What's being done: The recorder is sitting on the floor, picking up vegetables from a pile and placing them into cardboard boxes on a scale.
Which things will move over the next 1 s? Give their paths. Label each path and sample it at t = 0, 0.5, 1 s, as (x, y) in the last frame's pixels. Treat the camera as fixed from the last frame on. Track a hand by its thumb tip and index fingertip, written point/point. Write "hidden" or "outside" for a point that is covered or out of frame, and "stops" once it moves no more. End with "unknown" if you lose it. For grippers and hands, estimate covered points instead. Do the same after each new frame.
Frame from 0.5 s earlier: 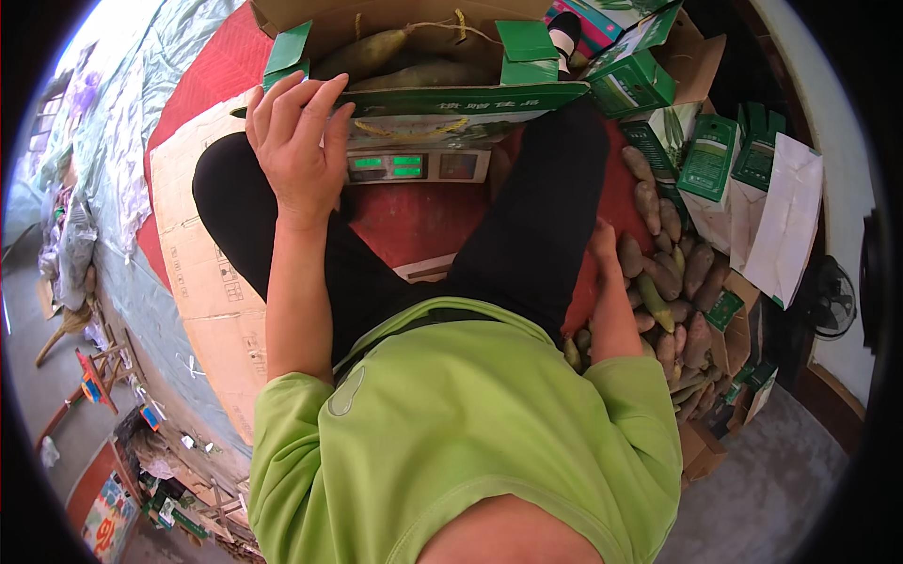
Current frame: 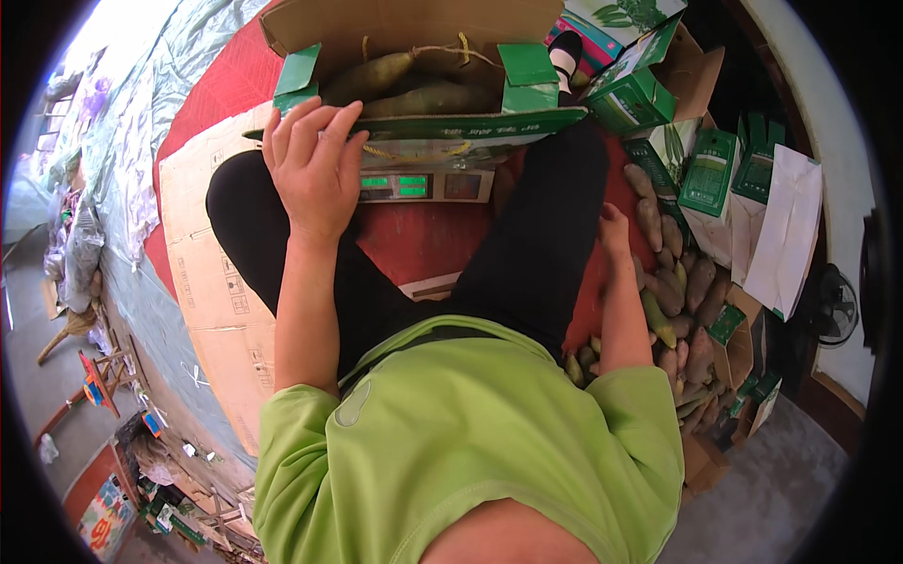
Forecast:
left hand: (361, 131)/(359, 107) (369, 142)/(365, 105) (358, 139)/(360, 135)
right hand: (592, 212)/(592, 202) (609, 104)/(609, 93) (527, 15)/(533, 9)

